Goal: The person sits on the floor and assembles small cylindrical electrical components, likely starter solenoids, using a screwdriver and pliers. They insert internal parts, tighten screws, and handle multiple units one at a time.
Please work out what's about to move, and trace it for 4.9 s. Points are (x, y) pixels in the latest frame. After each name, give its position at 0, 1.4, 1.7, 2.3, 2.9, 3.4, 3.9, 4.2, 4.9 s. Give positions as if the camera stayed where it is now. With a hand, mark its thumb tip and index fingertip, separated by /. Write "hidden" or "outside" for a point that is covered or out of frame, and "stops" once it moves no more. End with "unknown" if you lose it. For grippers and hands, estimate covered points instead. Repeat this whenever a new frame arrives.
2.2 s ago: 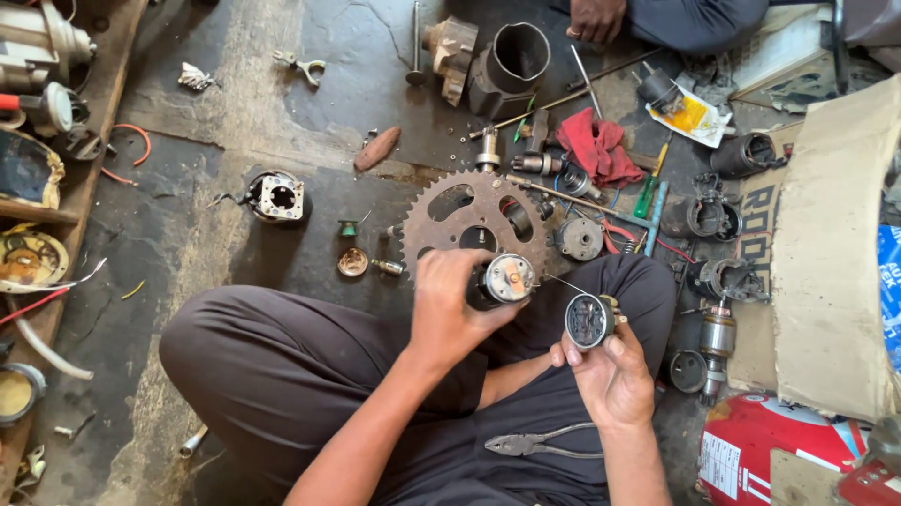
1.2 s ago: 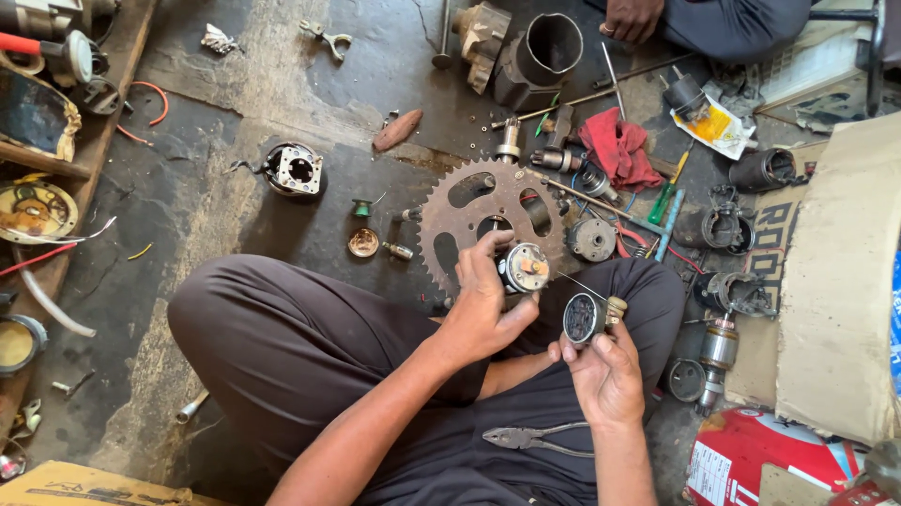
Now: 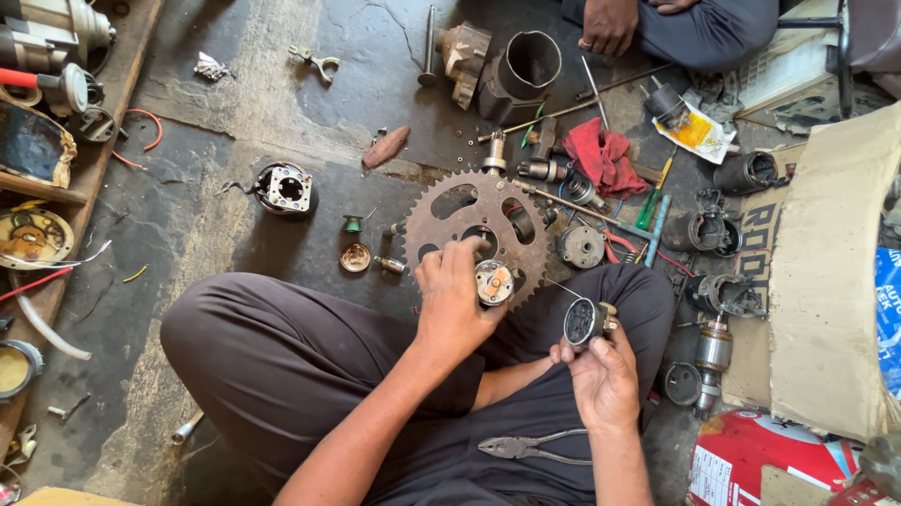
black solenoid cap with terminal studs: (584, 322) (525, 257) stops
left hand: (502, 300)/(483, 245) (489, 313)/(494, 253) (488, 302)/(491, 252) stops
right hand: (600, 342)/(588, 321) (535, 294)/(543, 266) (513, 297)/(508, 273) (508, 299)/(508, 276) (508, 300)/(508, 280) (508, 301)/(510, 280) (516, 291)/(519, 275) stops

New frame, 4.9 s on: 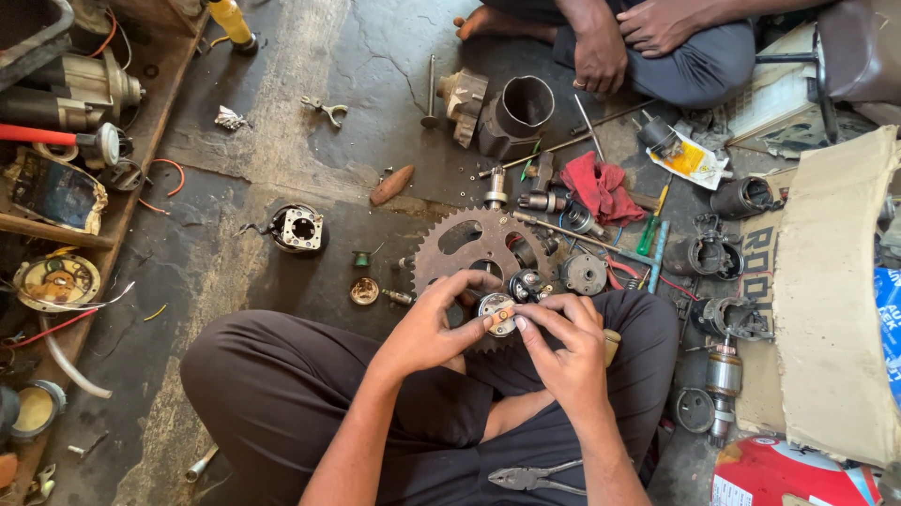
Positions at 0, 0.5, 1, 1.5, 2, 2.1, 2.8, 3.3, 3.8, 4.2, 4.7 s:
right hand: (519, 321)/(519, 305) (517, 321)/(519, 304) (517, 320)/(517, 303) (520, 326)/(522, 304) (505, 341)/(511, 328) (504, 340)/(511, 328) (504, 340)/(509, 328) (503, 340)/(511, 328) (504, 340)/(510, 328) (509, 341)/(514, 328) (513, 341)/(519, 321)

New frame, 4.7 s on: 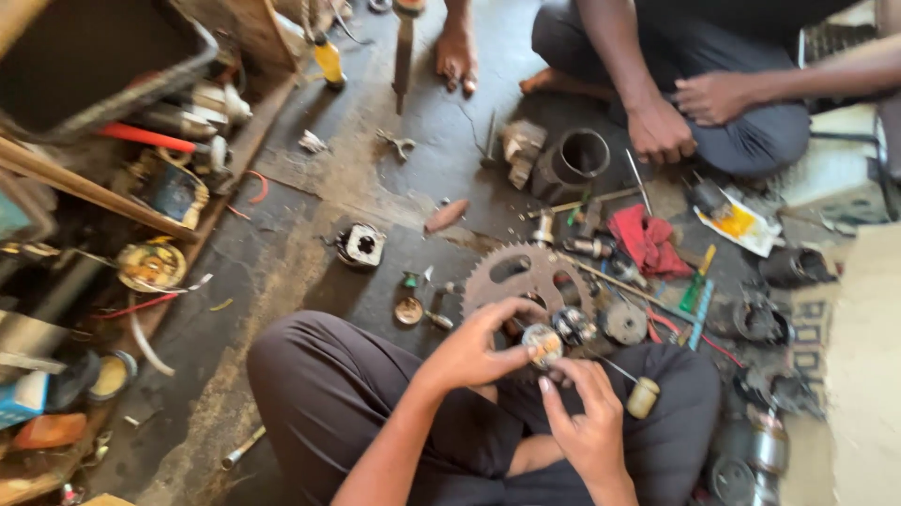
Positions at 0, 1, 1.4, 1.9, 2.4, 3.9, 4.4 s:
black solenoid cap with terminal studs: (572, 325) (575, 332) (571, 327) (604, 335) (641, 347) (497, 328) (490, 313)
left hand: (531, 351)/(539, 312) (513, 375)/(536, 319) (512, 373)/(537, 319) (527, 378)/(543, 321) (535, 376)/(546, 321) (481, 381)/(501, 379) (481, 370)/(496, 355)
right hand: (545, 380)/(553, 360) (563, 355)/(580, 307) (560, 348)/(589, 303) (591, 362)/(628, 312) (689, 367)/(645, 321) (504, 431)/(502, 405) (503, 423)/(504, 404)

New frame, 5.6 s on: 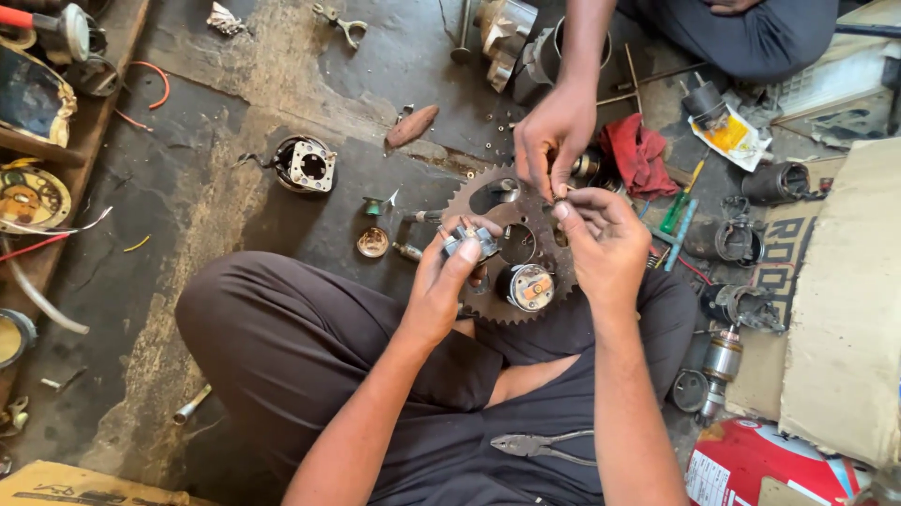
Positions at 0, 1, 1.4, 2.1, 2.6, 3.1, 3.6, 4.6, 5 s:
black solenoid cap with terminal studs: (472, 243) (476, 243) (473, 245) (476, 249) (485, 264) stops
small metal coil spring: (559, 201) (592, 273) (537, 289) stops
left hand: (474, 245)/(495, 236) (482, 244)/(496, 237) (481, 246)/(496, 238) (489, 249)/(501, 234) (511, 281)/(513, 236) stops
right hand: (563, 209)/(573, 194) (599, 276)/(600, 254) (549, 297)/(552, 283) (544, 301)/(549, 279) (547, 296)/(555, 275) (542, 298)/(550, 280) stops

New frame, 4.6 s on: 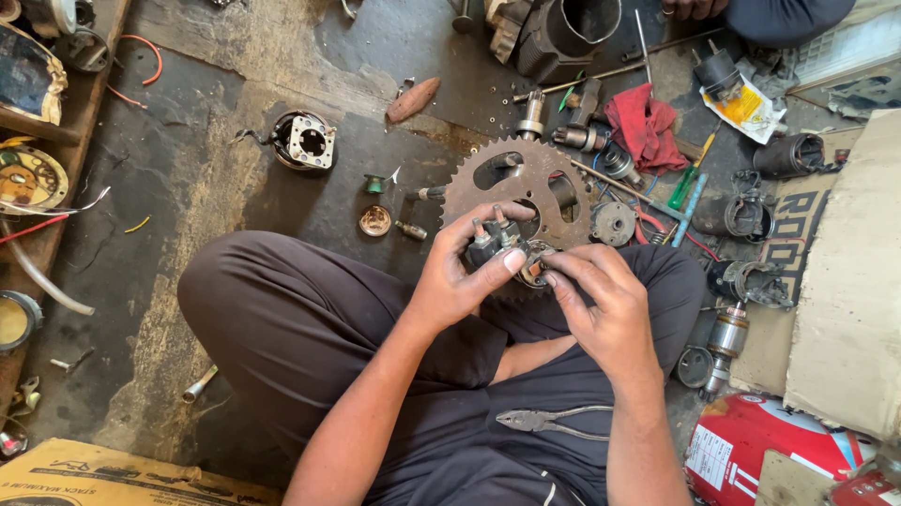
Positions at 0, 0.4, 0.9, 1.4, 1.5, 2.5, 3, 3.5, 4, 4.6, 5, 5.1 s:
black solenoid cap with terminal studs: (493, 245) (492, 244) (493, 245) (494, 245) (493, 245) (496, 244) (496, 244) (495, 244) (496, 243) (492, 240) (494, 255) (506, 262)
small metal coil spring: (542, 266) (541, 265) (543, 263) (542, 264) (543, 264) (544, 264) (544, 264) (545, 263) (544, 264) (542, 265) (627, 289) (630, 294)
left hand: (519, 258)/(524, 217) (519, 257)/(523, 216) (518, 258)/(524, 217) (518, 259)/(525, 218) (519, 259)/(525, 218) (521, 257)/(527, 219) (521, 259)/(525, 218) (521, 259)/(526, 218) (521, 260)/(526, 219) (515, 251)/(507, 189) (447, 242)/(507, 211) (457, 251)/(515, 219)
right hand: (546, 279)/(552, 256) (545, 275)/(550, 253) (549, 279)/(554, 254) (548, 277)/(555, 255) (548, 279)/(556, 256) (550, 274)/(557, 258) (550, 277)/(557, 258) (555, 274)/(561, 259) (552, 275)/(559, 258) (545, 278)/(551, 255) (631, 292)/(643, 279) (636, 300)/(650, 284)

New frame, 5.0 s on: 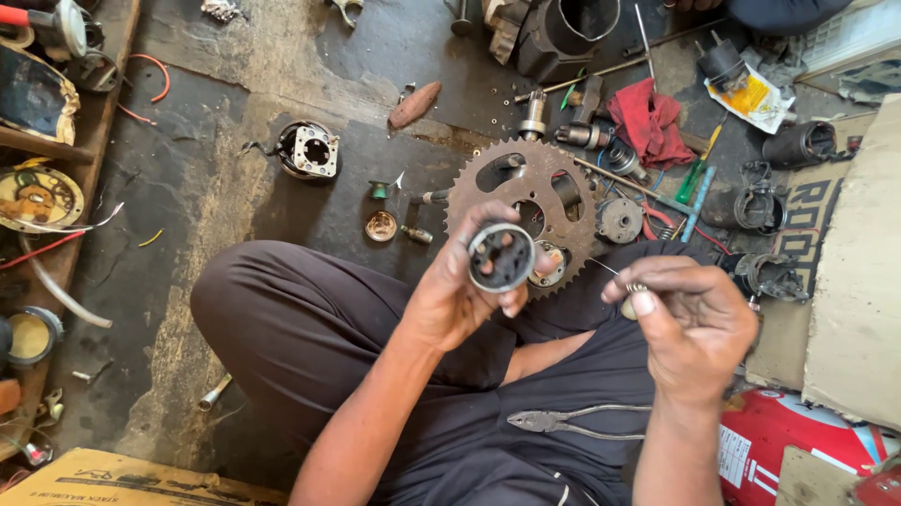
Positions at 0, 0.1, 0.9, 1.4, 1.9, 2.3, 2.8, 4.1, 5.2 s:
black solenoid cap with terminal studs: (500, 257) (512, 264) (543, 287) (547, 295) (552, 297) (550, 294) (541, 363) (496, 301) (485, 296)
small metal coil spring: (635, 287) (639, 292) (534, 292) hidden hidden hidden hidden hidden hidden
left hand: (452, 246)/(511, 213) (462, 254)/(519, 220) (504, 286)/(547, 248) (506, 288)/(564, 255) (511, 296)/(566, 261) (511, 289)/(568, 255) (564, 386)/(582, 326) (529, 292)/(532, 260) (522, 285)/(523, 251)
right hand: (639, 290)/(651, 277) (645, 298)/(658, 282) (539, 308)/(544, 286) (548, 305)/(600, 286) (554, 302)/(587, 264) (589, 295)/(603, 269) (577, 347)/(547, 337) (557, 282)/(560, 262) (596, 265)/(599, 242)

